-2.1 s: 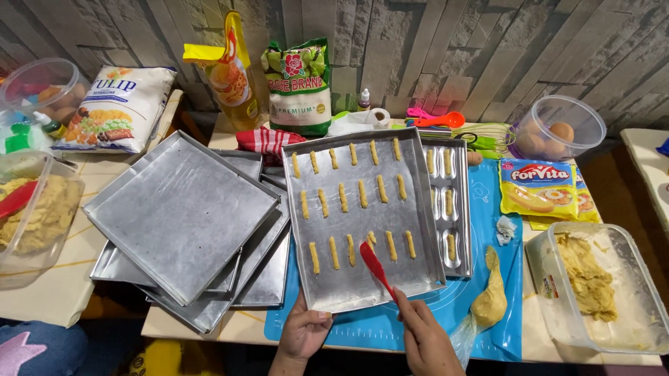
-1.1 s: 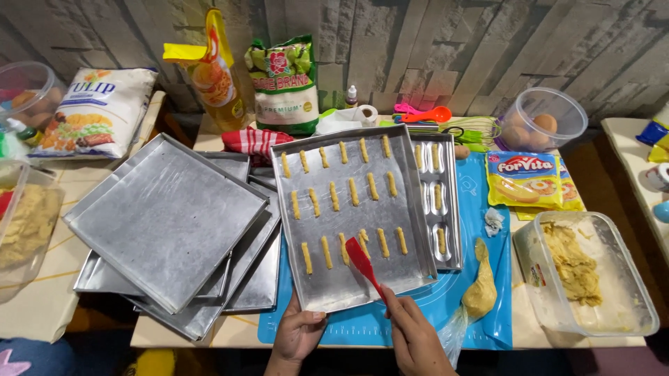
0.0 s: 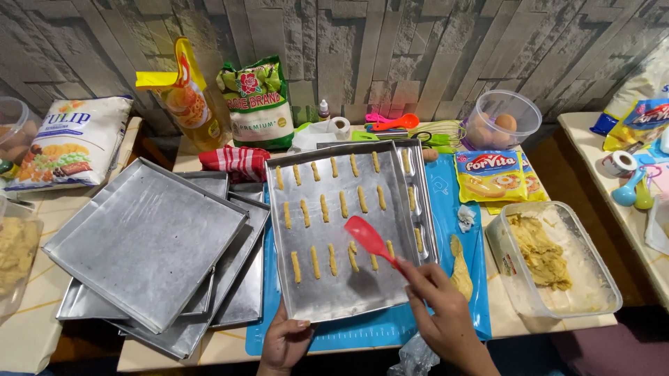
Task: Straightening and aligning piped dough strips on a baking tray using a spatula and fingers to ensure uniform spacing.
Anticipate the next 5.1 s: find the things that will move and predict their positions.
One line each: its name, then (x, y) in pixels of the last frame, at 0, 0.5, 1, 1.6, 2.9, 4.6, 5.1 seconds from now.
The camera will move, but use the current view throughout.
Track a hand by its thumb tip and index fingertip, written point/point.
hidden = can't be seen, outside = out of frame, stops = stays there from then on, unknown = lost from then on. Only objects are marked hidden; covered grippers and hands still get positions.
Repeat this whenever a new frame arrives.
red silicone spatula: (379, 249) (473, 114) (434, 110) (431, 112) (428, 104) hidden hidden
left hand: (307, 323)/(299, 278) (297, 324)/(288, 284) (295, 325)/(284, 292) (296, 324)/(285, 294) (297, 326)/(286, 295) (300, 324)/(292, 281) (301, 324)/(294, 281)
right hand: (409, 289)/(403, 253) (454, 147)/(450, 145) (424, 137)/(429, 132) (424, 134)/(428, 133) (425, 128)/(424, 131) unknown

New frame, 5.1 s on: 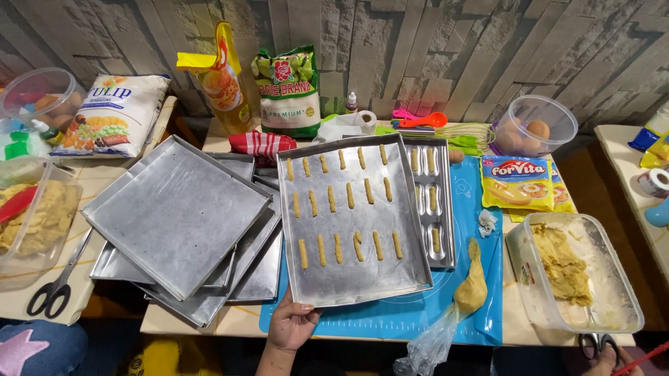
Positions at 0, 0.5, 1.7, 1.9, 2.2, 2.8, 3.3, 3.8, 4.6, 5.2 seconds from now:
red silicone spatula: hidden hidden (396, 256) (394, 255) (387, 245) (387, 249) (378, 246) (383, 248) (391, 240) (393, 240)

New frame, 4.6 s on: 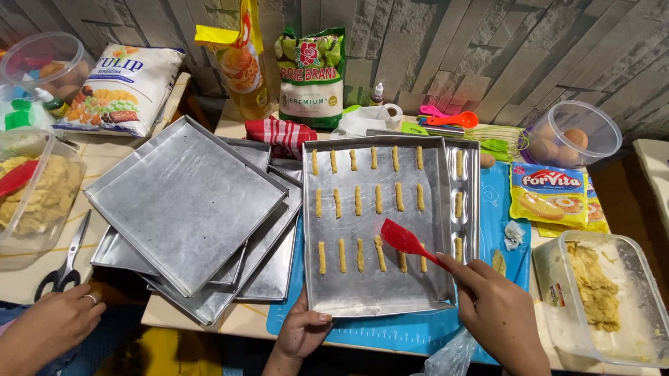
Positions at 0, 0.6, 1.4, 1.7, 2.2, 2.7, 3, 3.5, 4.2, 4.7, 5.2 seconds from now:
right hand: (462, 284)/(438, 251) (464, 283)/(441, 251) (446, 280)/(425, 254) (463, 277)/(434, 246) (463, 277)/(432, 252) (468, 278)/(437, 255) (461, 279)/(432, 253) (466, 278)/(432, 251) (458, 276)/(426, 252) (467, 281)/(433, 258) (458, 282)/(434, 269)

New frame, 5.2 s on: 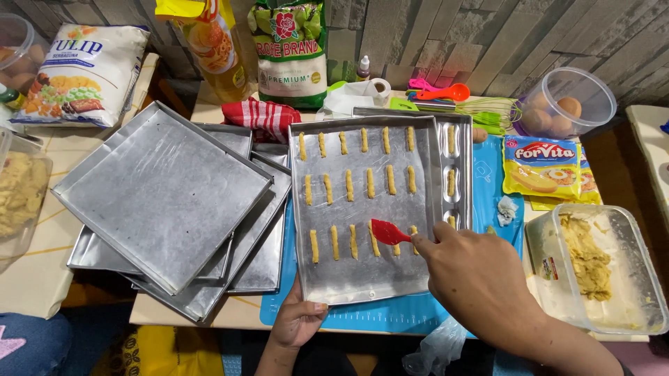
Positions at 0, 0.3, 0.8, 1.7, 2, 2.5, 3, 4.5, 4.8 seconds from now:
right hand: (452, 265)/(427, 252) (446, 264)/(427, 256) (450, 260)/(421, 240) (452, 263)/(427, 249) (456, 264)/(429, 246) (449, 257)/(425, 247) (444, 259)/(424, 247) (436, 256)/(424, 255) (426, 251)/(419, 260)

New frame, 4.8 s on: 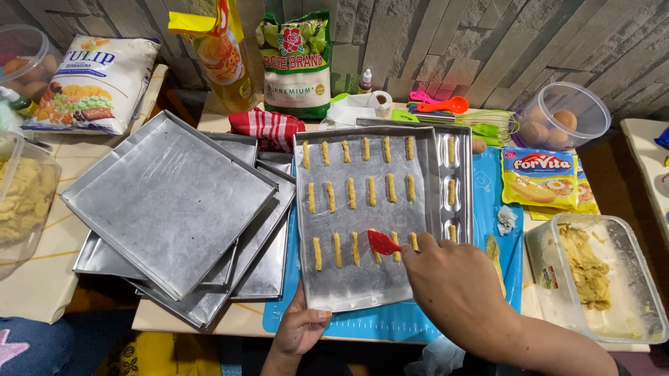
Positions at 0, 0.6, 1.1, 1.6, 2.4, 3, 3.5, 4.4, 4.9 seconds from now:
red silicone spatula: (394, 247) (397, 243) (416, 230) (396, 265) (411, 255) (403, 257) (389, 262) (381, 262) (379, 258)
right hand: (428, 259)/(422, 268) (435, 258)/(426, 263) (480, 278)/(444, 240) (440, 318)/(416, 281) (451, 304)/(435, 271) (432, 313)/(421, 280) (422, 317)/(412, 285) (407, 323)/(400, 288) (401, 317)/(396, 281)

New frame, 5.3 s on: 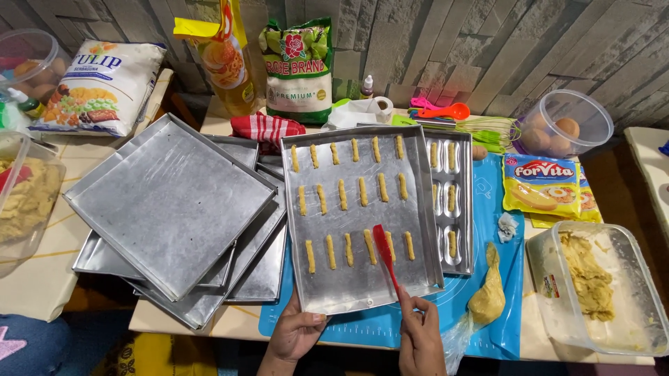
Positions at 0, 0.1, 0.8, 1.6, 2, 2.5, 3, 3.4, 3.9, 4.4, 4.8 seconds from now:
metal baking tray with dough strips: (361, 219) (361, 219) (362, 219) (360, 217) (360, 216) (385, 234) (387, 234) (384, 232) (381, 229) stops
red silicone spatula: (389, 263) (388, 263) (389, 275) (376, 260) (400, 258) (432, 260) (434, 266) (413, 262) (392, 272) (386, 286) (379, 276)
right hand: (408, 324)/(403, 286) (407, 323)/(402, 286) (409, 337)/(404, 303) (397, 324)/(390, 282) (425, 316)/(422, 277) (513, 297)/(471, 270) (485, 285)/(469, 279) (452, 270)/(451, 278) (423, 275)/(422, 278) (417, 290)/(421, 298) (411, 282)/(414, 292)

